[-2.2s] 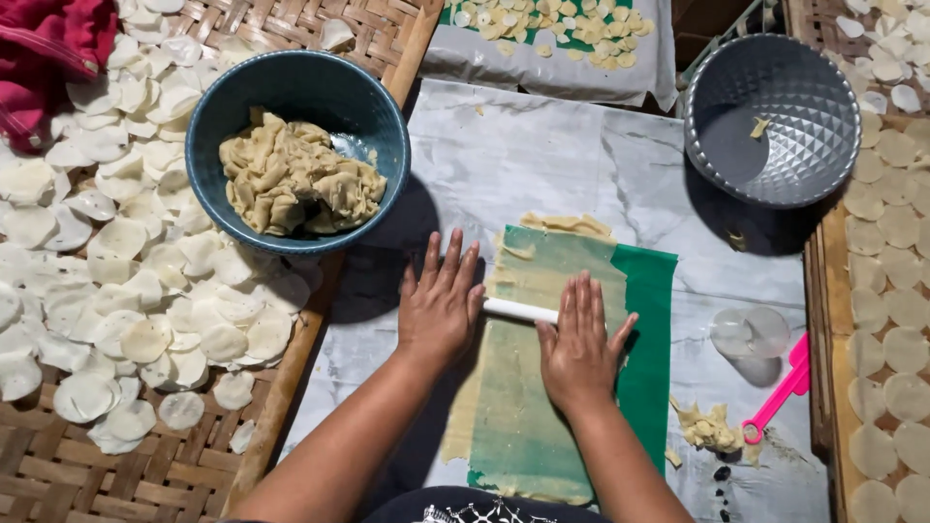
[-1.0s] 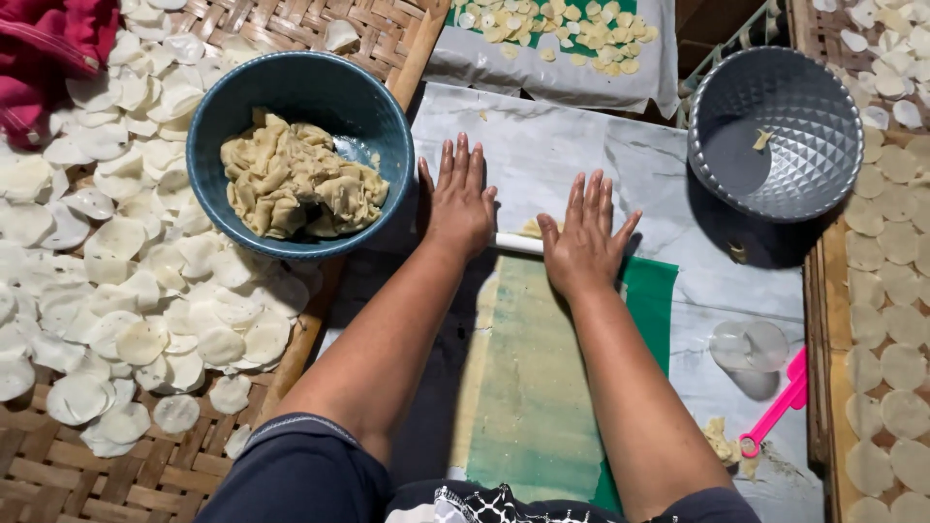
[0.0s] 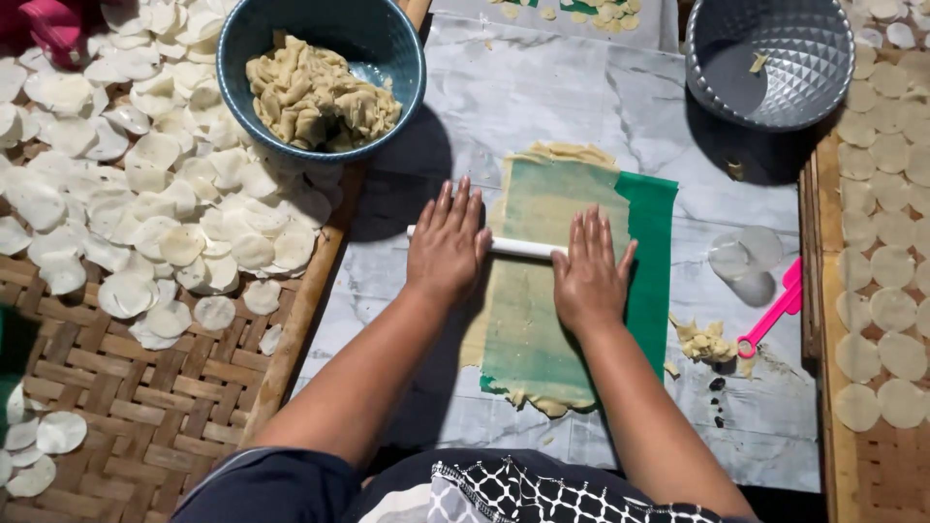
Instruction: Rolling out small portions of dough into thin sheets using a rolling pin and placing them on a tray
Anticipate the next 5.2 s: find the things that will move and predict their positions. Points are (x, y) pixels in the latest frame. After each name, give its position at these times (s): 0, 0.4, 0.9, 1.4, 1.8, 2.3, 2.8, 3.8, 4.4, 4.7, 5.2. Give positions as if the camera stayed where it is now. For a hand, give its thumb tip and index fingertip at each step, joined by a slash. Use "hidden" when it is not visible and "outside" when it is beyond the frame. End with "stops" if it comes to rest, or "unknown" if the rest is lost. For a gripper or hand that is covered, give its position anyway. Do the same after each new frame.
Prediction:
white rolling pin: (503, 245) (501, 283) (504, 324) (500, 363) (496, 373) (495, 385) (501, 390) (586, 366) (567, 377) (527, 343) (522, 338)
small lump of dough scraps: (703, 341) (703, 341) (703, 341) (703, 341) (703, 341) (703, 341) (703, 341) (703, 341) (708, 340) (703, 347) (762, 384)
left hand: (488, 233)/(477, 193) (498, 218)/(484, 176) (483, 319)/(472, 273) (473, 314)/(461, 271) (487, 334)/(457, 284) (486, 363)/(479, 319) (492, 381)/(486, 336) (567, 347)/(550, 303) (537, 398)/(535, 377) (505, 372)/(495, 356) (503, 363)/(493, 350)
right hand: (556, 254)/(578, 217) (574, 239)/(600, 202) (563, 331)/(583, 299) (561, 345)/(573, 304) (568, 354)/(587, 316) (556, 388)/(579, 349) (552, 393)/(581, 355) (621, 372)/(643, 330) (727, 365)/(724, 336) (704, 361)/(721, 325) (771, 413)/(790, 379)

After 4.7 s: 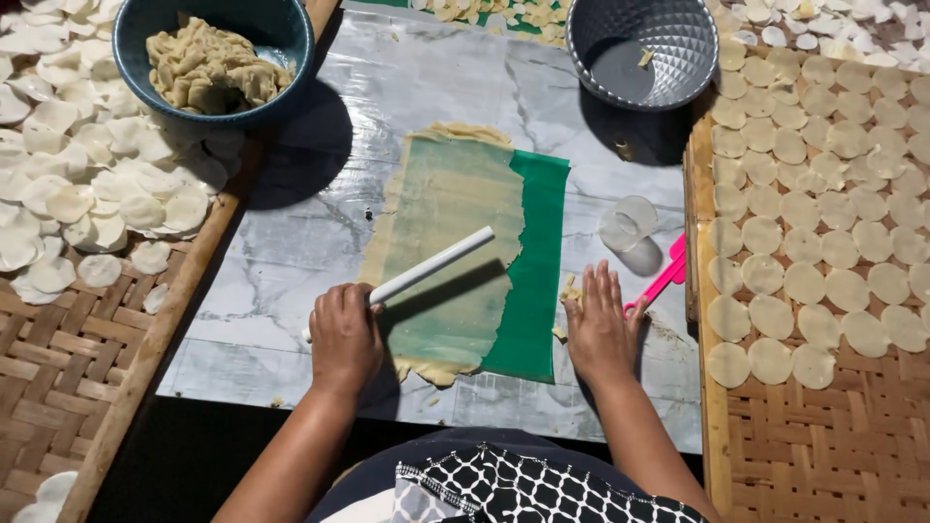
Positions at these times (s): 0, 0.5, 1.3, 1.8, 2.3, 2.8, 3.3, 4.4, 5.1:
white rolling pin: (401, 283) (397, 279) (399, 276) (416, 276) (419, 274) (459, 281) (475, 300) (496, 281) (493, 288)
small lump of dough scraps: (577, 295) (613, 315) (542, 305) (518, 314) (551, 304) (521, 308) (513, 298) stops
left hand: (379, 311)/(368, 294) (379, 302)/(368, 288) (380, 303)/(369, 287) (395, 299)/(385, 283) (400, 296)/(389, 279) (436, 297)/(427, 276) (448, 300)/(455, 285) (469, 281)/(486, 269) (469, 259)/(462, 225)
right hand: (569, 301)/(587, 269) (614, 336)/(628, 302) (529, 332)/(549, 302) (497, 331)/(515, 287) (537, 297)/(545, 299) (519, 321)/(531, 303) (545, 286)/(552, 266) (562, 269)/(572, 298) (557, 277)/(573, 244)

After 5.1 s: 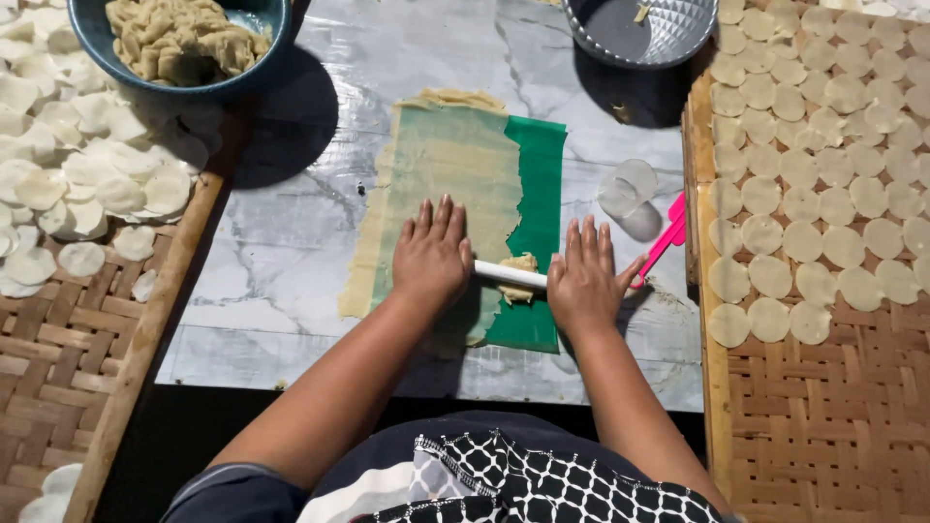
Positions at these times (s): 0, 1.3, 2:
right hand: (559, 258)/(575, 223) (553, 268)/(568, 236) (540, 265)/(569, 232)

